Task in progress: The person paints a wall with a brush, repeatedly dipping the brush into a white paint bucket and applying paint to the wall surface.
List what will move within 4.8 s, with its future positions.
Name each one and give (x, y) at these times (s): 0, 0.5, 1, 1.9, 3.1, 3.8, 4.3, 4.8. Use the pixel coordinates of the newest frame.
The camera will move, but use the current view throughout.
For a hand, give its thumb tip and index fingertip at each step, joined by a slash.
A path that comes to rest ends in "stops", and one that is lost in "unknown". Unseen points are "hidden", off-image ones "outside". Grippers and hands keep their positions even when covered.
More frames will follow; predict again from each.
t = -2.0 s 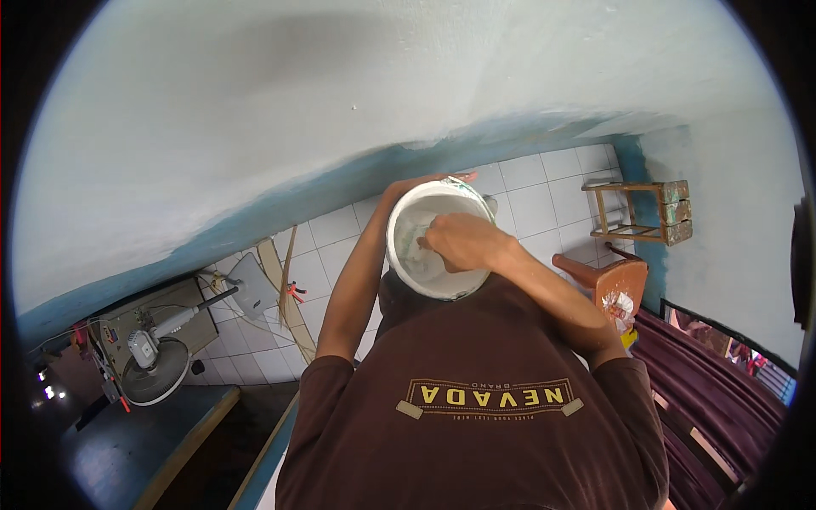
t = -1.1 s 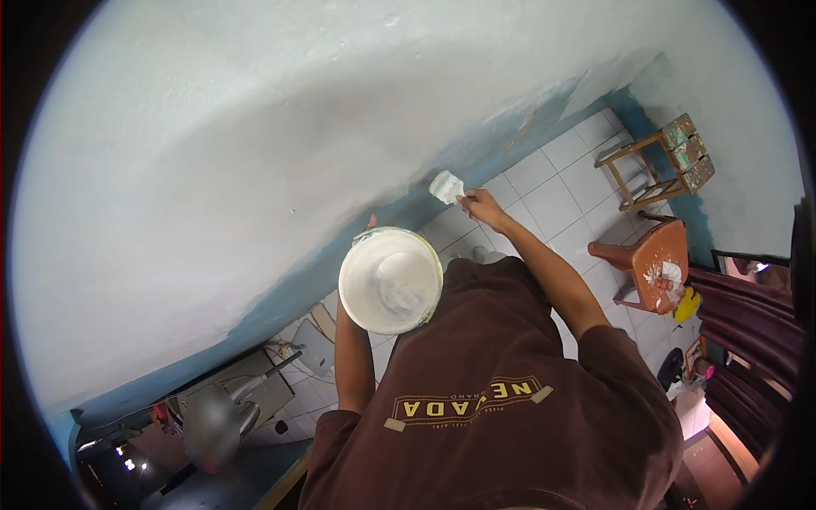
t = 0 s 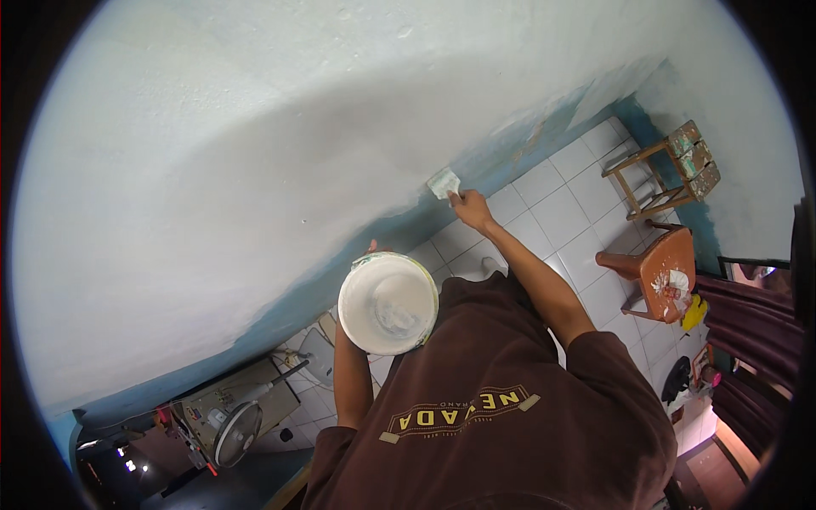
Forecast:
white paint bucket: (388, 303) (396, 293) (400, 312) (411, 352) (397, 331) (405, 327) stops
wide paintbrush: (445, 185) (398, 151) (452, 188) (454, 194) (442, 182) (452, 186) (421, 157) (446, 186)
left hand: (371, 244)/(383, 257) (380, 244)/(397, 241) (383, 262)/(402, 264) (385, 304)/(398, 314) (377, 276)/(383, 294) (386, 271)/(393, 290) (392, 266)/(400, 282) (386, 268)/(397, 282)
right hand: (450, 193)/(455, 207) (417, 172)/(422, 197) (453, 194)/(458, 211) (452, 197)/(459, 211) (444, 187)/(451, 206) (455, 193)/(460, 207) (433, 173)/(442, 199) (453, 191)/(454, 204)

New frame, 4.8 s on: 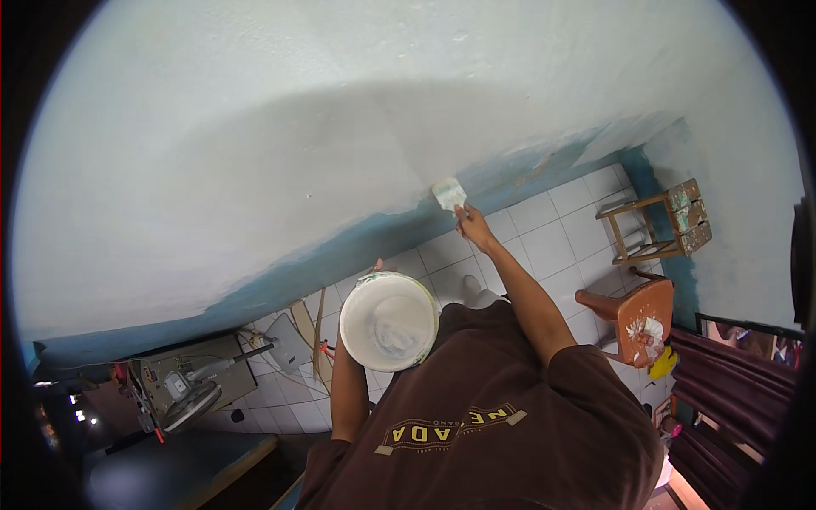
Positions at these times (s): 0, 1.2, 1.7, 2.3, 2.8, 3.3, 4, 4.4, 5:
white paint bucket: (389, 321) (345, 320) (345, 324) (340, 323) (348, 320) (327, 329) (338, 324) (342, 319) (346, 323)
wide paintbrush: (450, 195) (448, 187) (404, 17) (443, 128) (433, 91) (436, 109) (449, 134) (415, 63) (438, 152)
left hand: (379, 261)/(387, 278) (332, 272)/(350, 278) (334, 289)/(349, 280) (325, 282)/(344, 278) (334, 282)/(353, 271) (312, 299)/(332, 274) (325, 281)/(346, 278) (330, 284)/(348, 270) (344, 271)/(355, 287)
right hand: (456, 201)/(454, 214) (453, 189)/(453, 207) (423, 55)/(432, 102) (452, 136)/(456, 159) (434, 119)/(437, 145) (444, 116)/(450, 139) (450, 151)/(452, 175) (423, 80)/(436, 114) (440, 175)/(445, 193)

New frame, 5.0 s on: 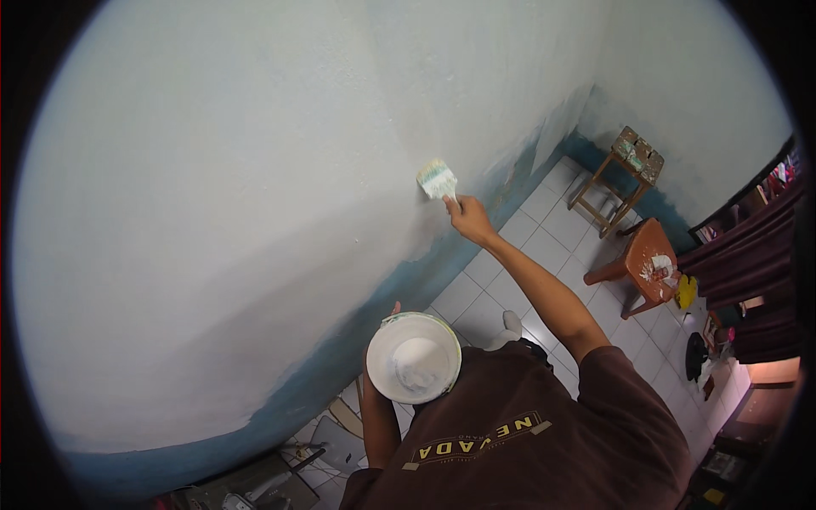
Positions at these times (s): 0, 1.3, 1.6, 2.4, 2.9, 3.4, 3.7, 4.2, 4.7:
white paint bucket: (413, 357) (448, 340) (461, 344) (437, 341) (428, 344) stops
wide paintbrush: (437, 181) (427, 195) (397, 144) (432, 145) (437, 170) (426, 42) (435, 36) (444, 79) (446, 29)
left hand: (393, 310)/(410, 317) (412, 296)/(433, 304) (422, 301)/(448, 309) (405, 294)/(426, 309) (405, 311)/(419, 306) (397, 317)/(410, 301) (404, 313)/(415, 298) (399, 313)/(411, 297) (403, 294)/(420, 312)
right hand: (446, 197)/(453, 213) (429, 205)/(431, 224) (405, 168)/(411, 199) (442, 148)/(455, 168) (449, 177)/(457, 204) (445, 45)/(455, 75) (448, 68)/(456, 71) (473, 96)/(492, 105) (458, 64)/(475, 65)

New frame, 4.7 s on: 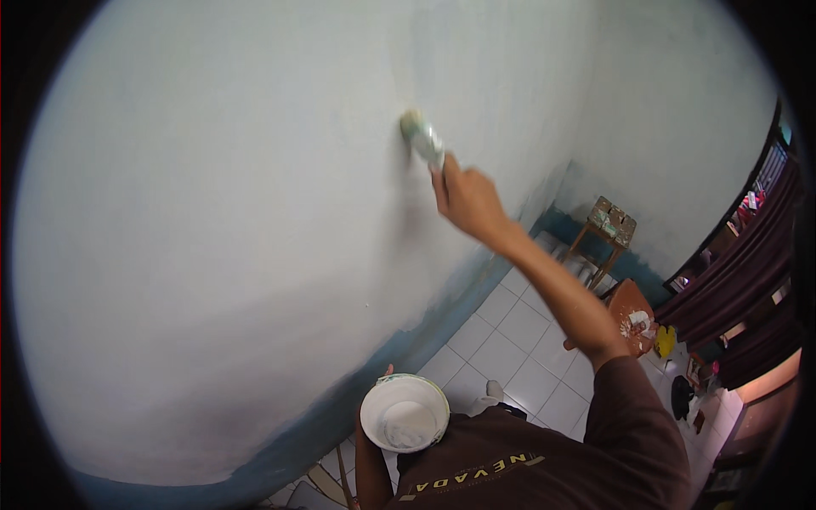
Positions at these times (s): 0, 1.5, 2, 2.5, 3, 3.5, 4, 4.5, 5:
wide paintbrush: (423, 139) (432, 159) (429, 190) (443, 97) (416, 91) (424, 245) (377, 54) (377, 190) (305, 91)
right hand: (432, 173)/(448, 173) (460, 178)/(470, 180) (445, 218)/(460, 219) (480, 132)/(461, 98) (442, 139)/(429, 94) (443, 271)/(429, 245) (399, 113)/(388, 64) (397, 228)/(392, 188) (324, 122)/(321, 154)

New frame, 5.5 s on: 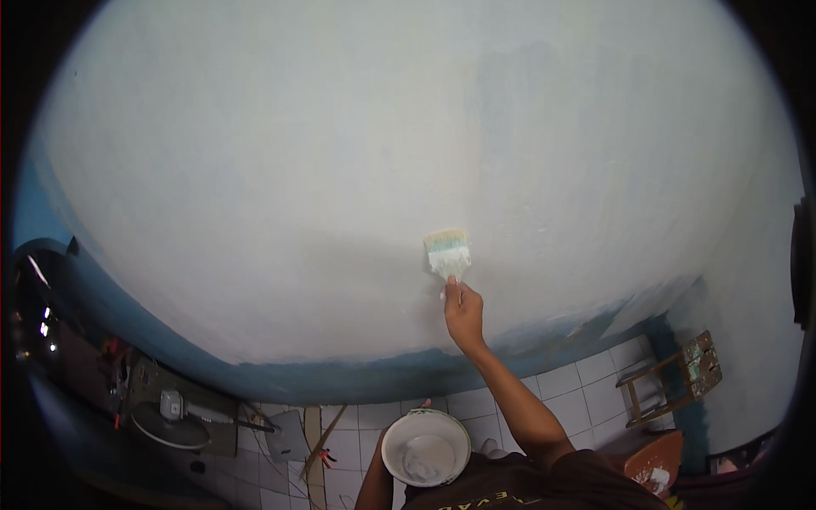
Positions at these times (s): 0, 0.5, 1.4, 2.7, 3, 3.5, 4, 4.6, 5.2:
wide paintbrush: (447, 255) (449, 129) (587, 162) (536, 172) (526, 260) (540, 162) (519, 271) (539, 206) (512, 209)
left hand: (414, 403)/(433, 422) (413, 401)/(427, 417) (414, 399)/(424, 414) (416, 403)/(425, 413) (425, 397)/(425, 418) (424, 400)/(423, 419) (428, 402)/(427, 421) (413, 409)/(427, 408) (417, 411)/(432, 403)
right hand: (450, 278)/(445, 300) (466, 170)/(456, 217) (592, 209)/(594, 180) (530, 213)/(544, 226) (531, 290)/(541, 290) (539, 218)/(542, 170) (534, 293)/(535, 265) (535, 225)/(520, 251) (531, 212)/(534, 222)

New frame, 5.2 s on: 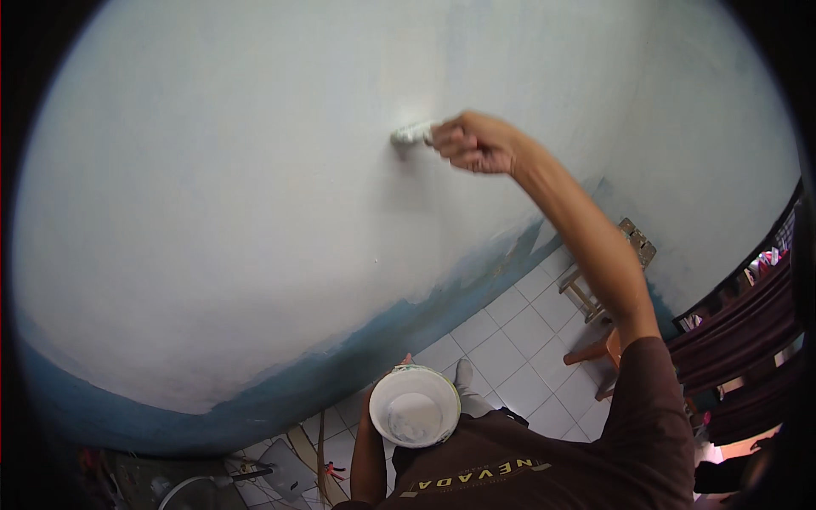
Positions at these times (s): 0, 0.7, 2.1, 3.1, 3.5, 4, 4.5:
white paint bucket: (414, 405) (409, 410) (405, 411) (409, 409) (410, 409) (454, 395) (522, 369)
wide paintbrush: (416, 134) (402, 134) (403, 154) (427, 178) (424, 289) (448, 393) (511, 367)
left hand: (394, 374)/(403, 361) (394, 366)/(408, 366) (387, 373)/(401, 368) (395, 375)/(408, 367) (397, 385)/(406, 371) (455, 356)/(458, 340) (527, 322)/(531, 334)
right hand: (433, 132)/(439, 138) (416, 152)/(414, 182) (411, 175)/(412, 208) (436, 217)/(439, 182) (451, 311)/(440, 286) (483, 391)/(464, 389) (536, 368)/(514, 369)

